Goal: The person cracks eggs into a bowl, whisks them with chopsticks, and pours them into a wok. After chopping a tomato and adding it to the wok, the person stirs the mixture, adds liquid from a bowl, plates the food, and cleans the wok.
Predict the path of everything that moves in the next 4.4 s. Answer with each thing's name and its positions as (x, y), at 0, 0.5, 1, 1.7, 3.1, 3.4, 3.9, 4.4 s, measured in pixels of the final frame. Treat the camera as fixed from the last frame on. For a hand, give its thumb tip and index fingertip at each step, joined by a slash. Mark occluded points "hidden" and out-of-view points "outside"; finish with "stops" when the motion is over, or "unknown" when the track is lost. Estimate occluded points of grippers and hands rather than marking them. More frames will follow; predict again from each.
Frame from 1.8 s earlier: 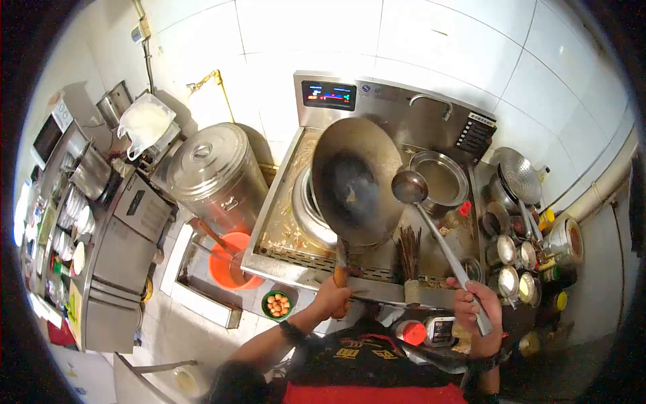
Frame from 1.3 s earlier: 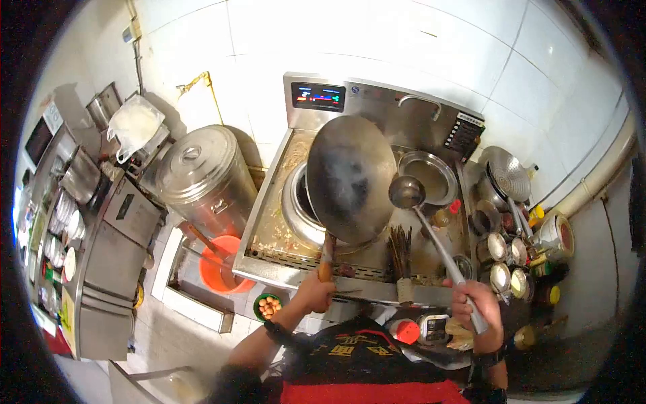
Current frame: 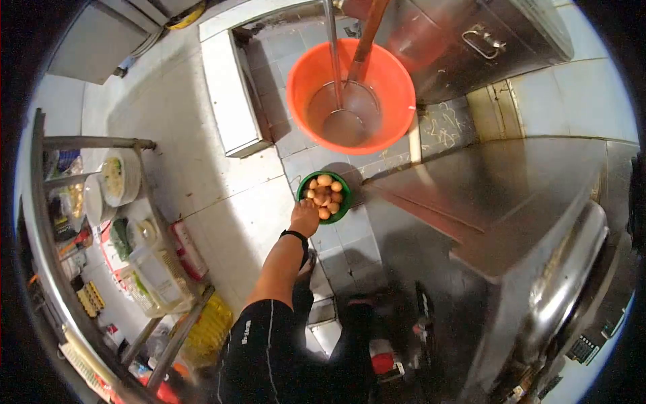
brown egg: hidden hidden (347, 289) outside hidden hidden outside outside

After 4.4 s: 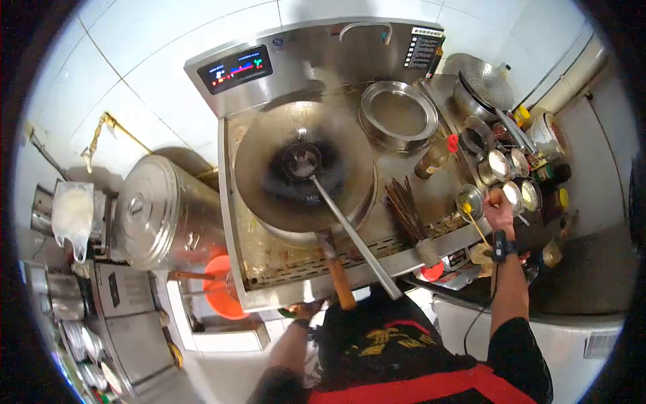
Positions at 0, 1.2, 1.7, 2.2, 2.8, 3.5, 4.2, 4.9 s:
brown egg: (495, 197) outside hidden hidden hidden hidden hidden hidden
small steel bowl: (469, 201) (469, 201) (469, 201) (469, 201) (469, 201) (468, 204) (318, 227) (226, 325)
wooden chopsticks: (476, 226) (476, 226) (476, 226) (476, 226) (475, 218) (483, 218) (363, 244) (266, 315)
left hand: (321, 305)/(313, 301) (353, 311)/(349, 312) (336, 316)/(341, 317) (354, 288)/(352, 288) (362, 230)/(351, 215) (457, 213)/(456, 216) (320, 254)/(318, 253) (243, 333)/(247, 336)
right hand: (489, 195)/(490, 199) outside (423, 393)/(412, 398) (452, 296)/(451, 289) (488, 234)/(490, 228) (491, 234)/(489, 228) (403, 255)/(388, 244) (288, 335)/(278, 327)

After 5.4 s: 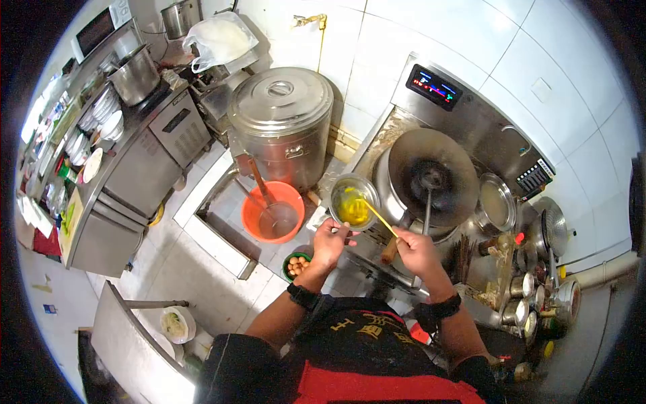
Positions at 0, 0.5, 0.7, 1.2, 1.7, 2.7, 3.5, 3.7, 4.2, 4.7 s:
long steel ladle: (427, 219) (427, 219) (427, 219) (439, 225) (452, 233) (460, 247) (450, 242) (461, 237) (459, 232) (456, 240)
small steel bowl: (354, 202) (373, 199) (383, 205) (361, 206) (371, 199) (460, 180) (485, 285) stops
wooden chopsticks: (381, 218) (392, 220) (390, 221) (355, 231) (364, 225) hidden (482, 298) stops
left hand: (347, 222)/(345, 226) (366, 219)/(364, 220) (374, 219)/(377, 220) (345, 222)/(346, 224) (354, 217)/(355, 215) (438, 186)/(442, 181) (470, 295)/(469, 291) (500, 279)/(507, 270) (421, 259)/(415, 272) (277, 315)/(272, 313)
right hand: (396, 244)/(389, 233) (404, 242)/(401, 228) (403, 242)/(409, 220) (442, 253)/(424, 255) (460, 263)/(452, 264) (452, 297)/(460, 286) (450, 305)/(449, 296) (463, 288)/(462, 279) (466, 259)/(463, 260) (447, 276)/(448, 276)

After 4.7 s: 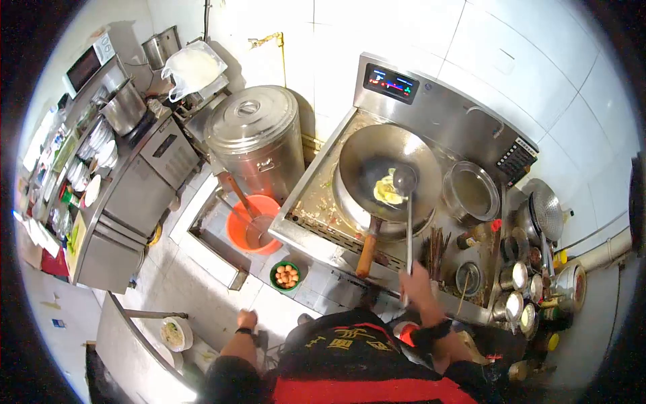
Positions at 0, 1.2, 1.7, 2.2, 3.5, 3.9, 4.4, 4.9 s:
long steel ladle: (410, 232) (416, 233) (417, 226) (410, 225) (410, 221) (410, 222) (412, 221) (427, 210)
left hand: (254, 318)/(251, 317) (260, 315)/(261, 319) (259, 335)/(256, 334) (257, 333)/(256, 330) (257, 342)/(255, 339) (252, 340)/(249, 342) (256, 349)/(250, 347) (270, 365)/(266, 364)
right hand: (402, 271)/(404, 271) (426, 277)/(435, 257) (418, 265)/(430, 249) (411, 264)/(421, 249) (410, 255)/(418, 242) (408, 258)/(417, 241) (411, 262)/(422, 246) (436, 245)/(442, 230)

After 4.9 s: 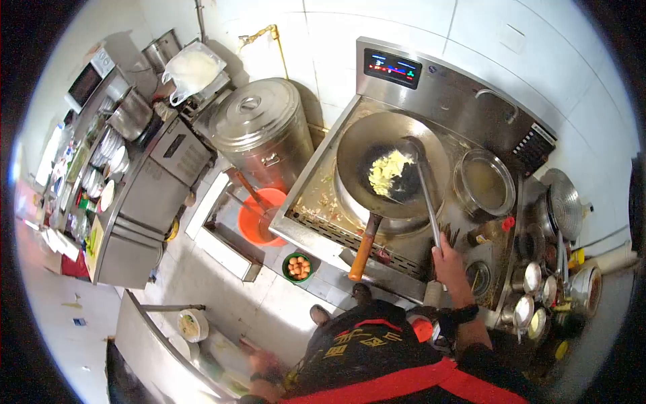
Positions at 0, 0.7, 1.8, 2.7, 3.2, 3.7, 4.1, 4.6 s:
long steel ladle: (430, 207) hidden hidden hidden (417, 234) stops
steel cleaver: hidden outside outside outside (210, 286) (404, 174) (402, 170) (399, 164)
chopped tomato pieces: hidden outside outside (204, 393) (231, 244) (390, 176) stops
left hand: (273, 358)/(271, 356) (219, 384)/(215, 380) outside outside (223, 274)/(185, 261) (354, 206)/(338, 175) (360, 255)/(353, 243) (403, 241)/(403, 197)
right hand: (435, 249)/(443, 232) (324, 245)/(317, 230) outside outside (256, 314)/(261, 318) (428, 209)/(421, 198) (429, 192)/(445, 186) (415, 207)/(413, 214)

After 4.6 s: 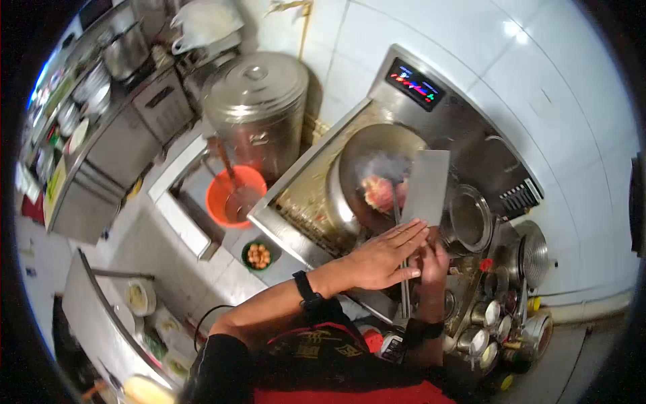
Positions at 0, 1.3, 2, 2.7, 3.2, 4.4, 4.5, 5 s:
long steel ladle: (403, 258) hidden (401, 247) (396, 235) (391, 239) (456, 262) (463, 259) (446, 264)
steel cleaver: (426, 194) outside hidden hidden hidden hidden hidden hidden
chopped tomato pieces: (382, 193) (382, 193) (382, 193) (386, 181) (395, 178) (389, 189) stops
left hand: (415, 272)/(425, 229) outside (254, 319)/(251, 304) (362, 259)/(358, 263) (355, 256)/(352, 259) stops
right hand: (425, 238)/(421, 244) (199, 349)/(189, 331) (398, 285)/(414, 269) (399, 284)/(411, 268) (397, 296)/(408, 280) (451, 269)/(447, 272) (459, 269)/(454, 275) (454, 291)/(445, 288)

